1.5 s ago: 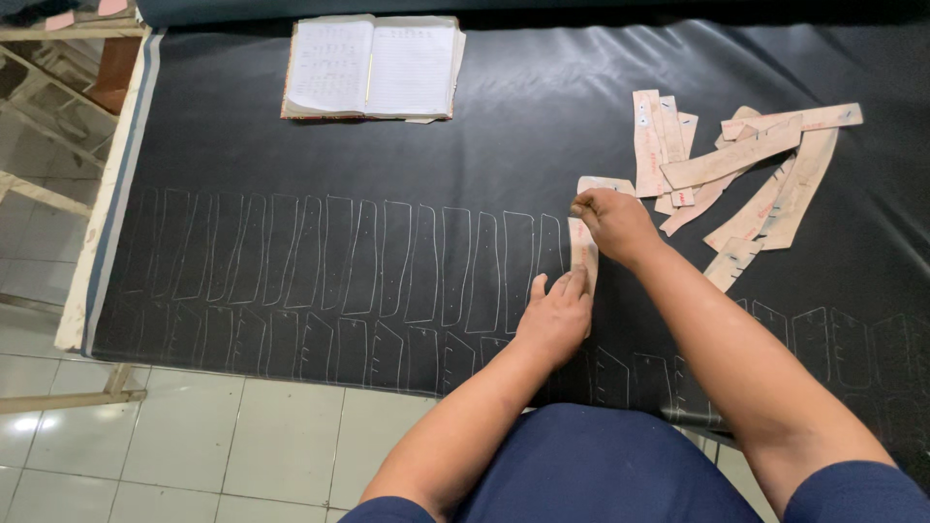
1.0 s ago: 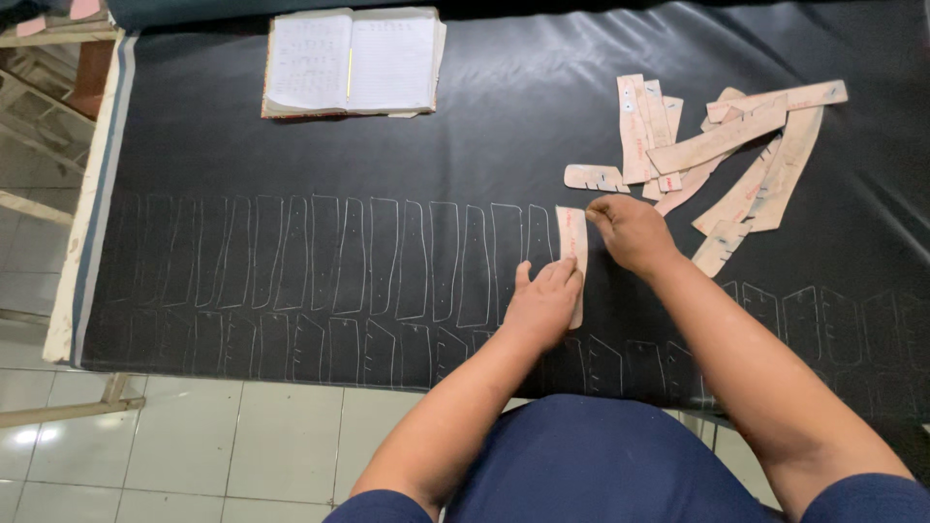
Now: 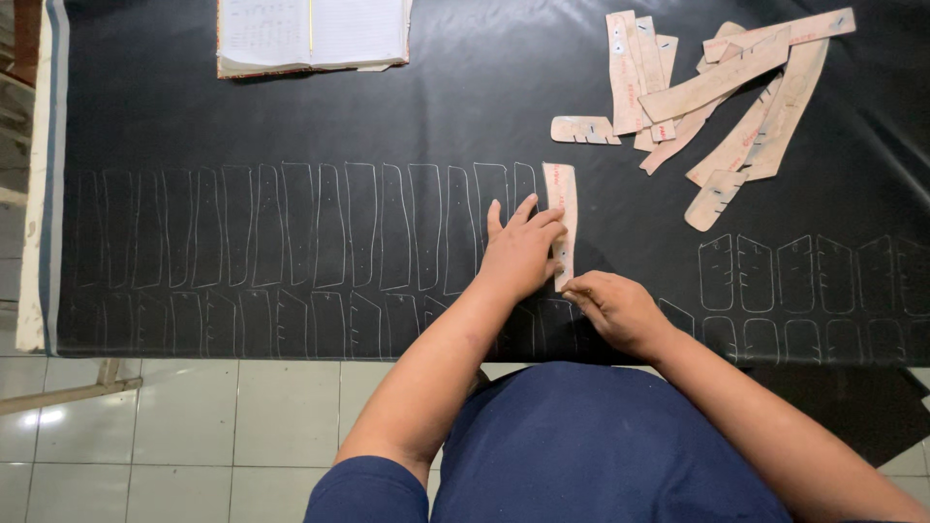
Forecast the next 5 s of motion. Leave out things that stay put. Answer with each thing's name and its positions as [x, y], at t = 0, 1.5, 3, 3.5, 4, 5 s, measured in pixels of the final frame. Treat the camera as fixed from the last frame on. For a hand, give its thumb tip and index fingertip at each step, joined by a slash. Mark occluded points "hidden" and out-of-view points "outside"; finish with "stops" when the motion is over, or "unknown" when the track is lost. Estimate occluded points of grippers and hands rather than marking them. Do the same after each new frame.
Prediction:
long tapered cardboard template with two holes: [562, 225] [561, 224] [597, 228] stops
thin gold marking pen: [567, 292] [571, 267] [628, 244] [627, 249] [624, 251] [616, 234]
left hand: [557, 271]/[561, 236] [547, 251]/[553, 238] [580, 273]/[582, 227] [578, 272]/[580, 230] [578, 272]/[581, 229] [579, 264]/[588, 251]
right hand: [569, 297]/[568, 292] [574, 275]/[574, 269] [606, 256]/[618, 250] [609, 264]/[608, 233] [610, 267]/[609, 234] [612, 243]/[611, 226]

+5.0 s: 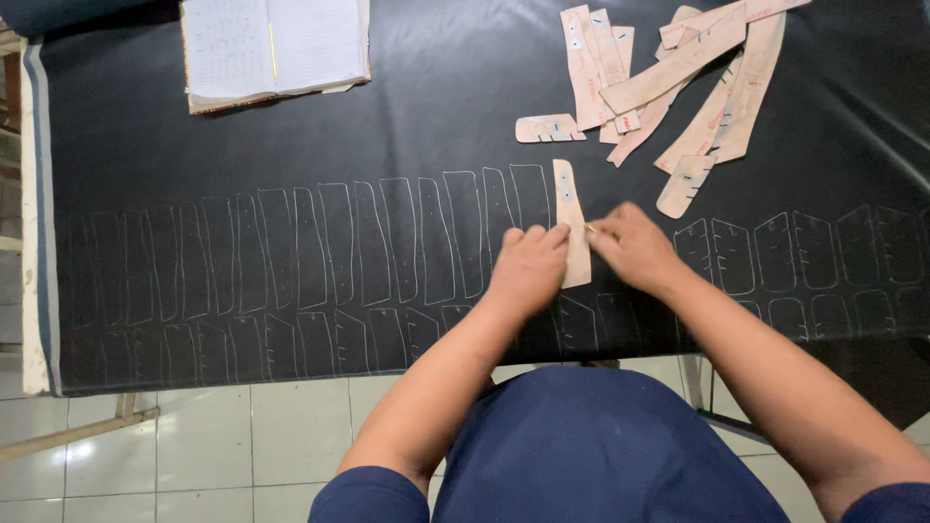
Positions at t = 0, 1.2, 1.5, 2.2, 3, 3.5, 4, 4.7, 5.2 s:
thin gold marking pen: [591, 228] [560, 151] [557, 180] [579, 163] [603, 282] [578, 287] [573, 229] [584, 176] [582, 189]
left hand: [559, 261]/[567, 246] [569, 256]/[571, 247] [574, 262]/[573, 254] [571, 254]/[574, 242] [558, 255]/[574, 230] [558, 263]/[570, 233] [551, 230]/[567, 233] [561, 246]/[575, 231] [565, 254]/[571, 233]
right hand: [588, 237]/[587, 220] [557, 150]/[562, 148] [554, 180]/[564, 181] [578, 163]/[583, 161] [608, 285]/[606, 278] [582, 294]/[579, 289] [579, 238]/[577, 230] [590, 176]/[592, 171] [590, 181]/[590, 180]

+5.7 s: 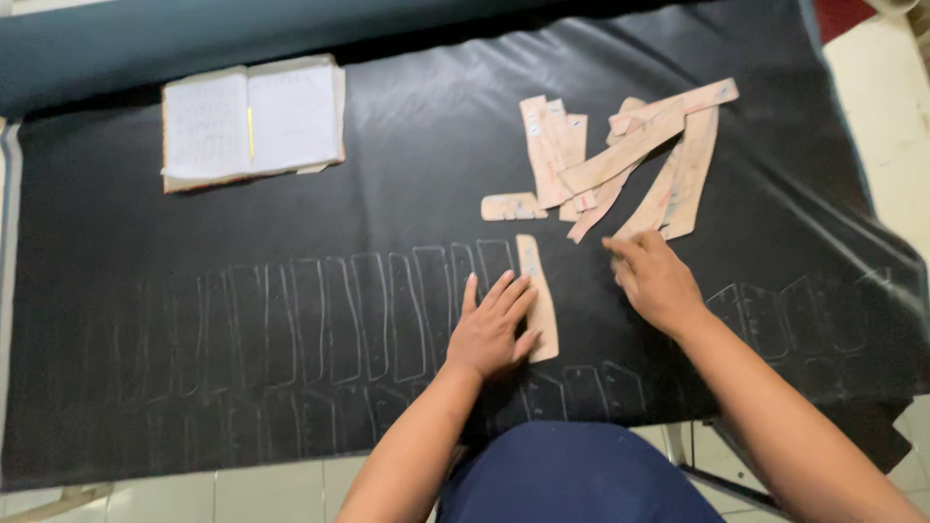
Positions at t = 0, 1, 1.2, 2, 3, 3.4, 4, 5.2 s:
long tapered cardboard template with two holes: [538, 298] [531, 304] [529, 304] [528, 302] [579, 284] [569, 293] [570, 288] [569, 281]
thin gold marking pen: hidden hidden hidden hidden [605, 279] [597, 292] [603, 298] [583, 256]
left hand: [537, 332]/[531, 288] [531, 339]/[524, 291] [529, 341]/[523, 293] [530, 340]/[521, 289] [544, 327]/[534, 281] [567, 334]/[552, 279] [567, 323]/[555, 273] [582, 326]/[569, 297]
right hand: [614, 269]/[614, 243] [717, 138]/[728, 124] [802, 166]/[867, 151] [594, 268]/[591, 262] [585, 290]/[595, 272] [582, 303]/[582, 275] [590, 315]/[584, 272] [590, 266]/[586, 259]

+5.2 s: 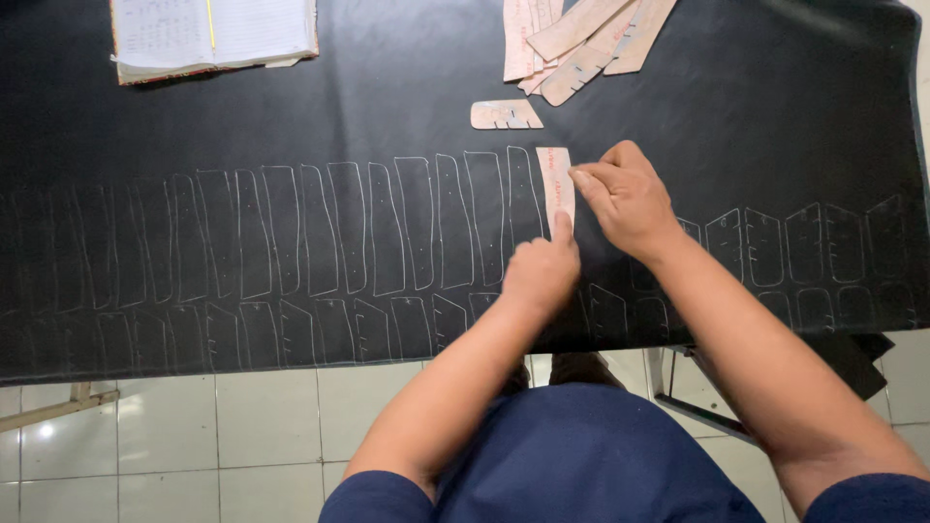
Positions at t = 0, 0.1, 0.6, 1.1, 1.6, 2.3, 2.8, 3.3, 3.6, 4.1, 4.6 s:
long tapered cardboard template with two holes: [559, 203] [561, 205] [563, 205] [564, 200] [566, 206] [566, 209] [566, 210] [565, 210] [565, 211] [564, 208] [531, 184]
thin gold marking pen: [574, 171] [563, 176] [552, 171] [559, 138] [585, 204] [579, 282] [572, 257] [582, 234] [575, 247] [578, 261] [656, 245]
left hand: [568, 251]/[558, 221] [574, 252]/[560, 213] [578, 246]/[566, 217] [573, 248]/[568, 239] [556, 258]/[567, 228] [558, 250]/[567, 213] [551, 231]/[565, 223] [544, 227]/[563, 225] [546, 229]/[564, 221] [576, 238]/[564, 221] [528, 221]/[505, 205]
right hand: [580, 182]/[577, 176] [568, 183]/[566, 179] [550, 172]/[554, 170] [559, 138]/[562, 136] [586, 207]/[587, 198] [581, 285]/[579, 277] [574, 261]/[572, 256] [588, 233]/[586, 228] [580, 255]/[580, 248] [586, 269]/[584, 261] [653, 247]/[635, 244]

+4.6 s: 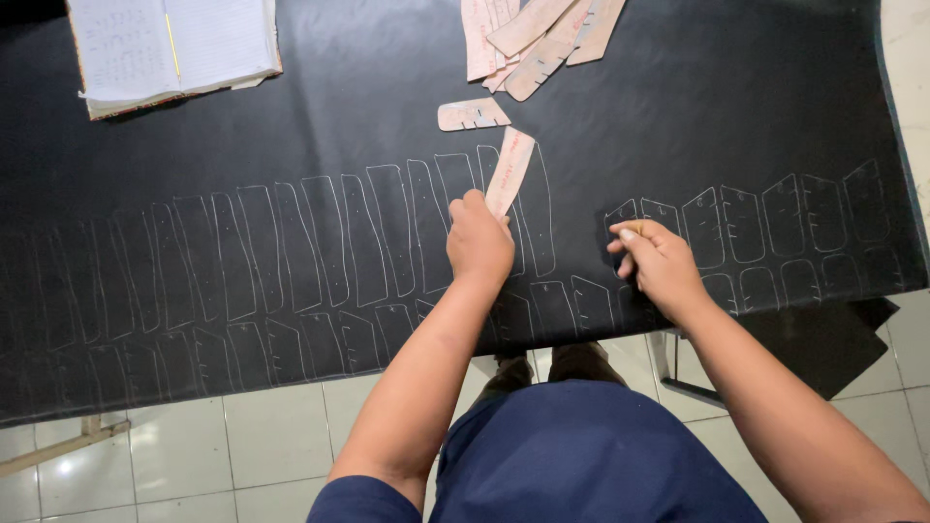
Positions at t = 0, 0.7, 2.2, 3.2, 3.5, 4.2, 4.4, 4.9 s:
long tapered cardboard template with two holes: [504, 182] [575, 202] stops
thin gold marking pen: [634, 231] [616, 219] [609, 243] [557, 141] [555, 131] [607, 262] [607, 266] [581, 276]
left hand: [505, 219]/[481, 205] [564, 258]/[558, 204] [565, 261]/[560, 216] [584, 255]/[581, 232] [579, 253]/[577, 238] [568, 253]/[579, 224] [569, 255]/[579, 226] [558, 232]/[577, 225]
right hand: [630, 234]/[614, 233] [591, 235]/[599, 225] [596, 253]/[594, 231] [558, 140]/[559, 136] [557, 124]/[559, 122] [614, 265]/[612, 256] [616, 268]/[613, 259] [586, 282]/[582, 275]

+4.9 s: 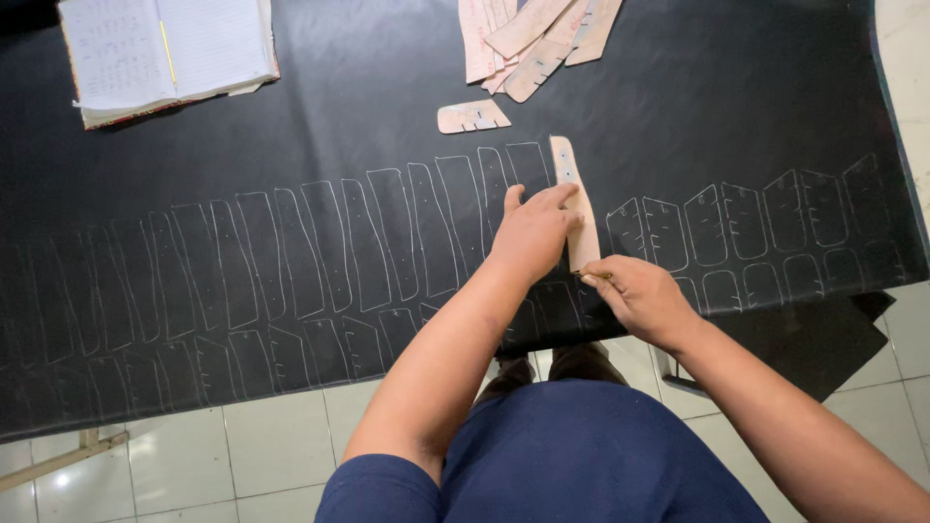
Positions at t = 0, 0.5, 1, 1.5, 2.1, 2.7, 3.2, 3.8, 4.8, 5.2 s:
long tapered cardboard template with two holes: [577, 203] [573, 200] [578, 203] [577, 201] [463, 247] [457, 248] [458, 246] [315, 231] [312, 234] [301, 231]
thin gold marking pen: [584, 275] [587, 216] [582, 174] [576, 148] [621, 245] [594, 241] [595, 234] [572, 146] [596, 213] [578, 277]
left hand: [560, 231]/[578, 224] [554, 215]/[572, 208] [564, 232]/[576, 206] [565, 231]/[593, 206] [490, 282]/[486, 254] [485, 285]/[478, 256] [503, 293]/[478, 256] [352, 278]/[335, 240] [343, 284]/[330, 245] [328, 282]/[320, 244]
right hand: [589, 281]/[585, 273] [581, 219]/[580, 211] [587, 173]/[584, 167] [577, 143]/[577, 140] [610, 248]/[597, 243] [583, 254]/[579, 249] [587, 244]/[581, 238] [554, 141]/[562, 139] [573, 207]/[576, 208] [557, 267]/[565, 269]

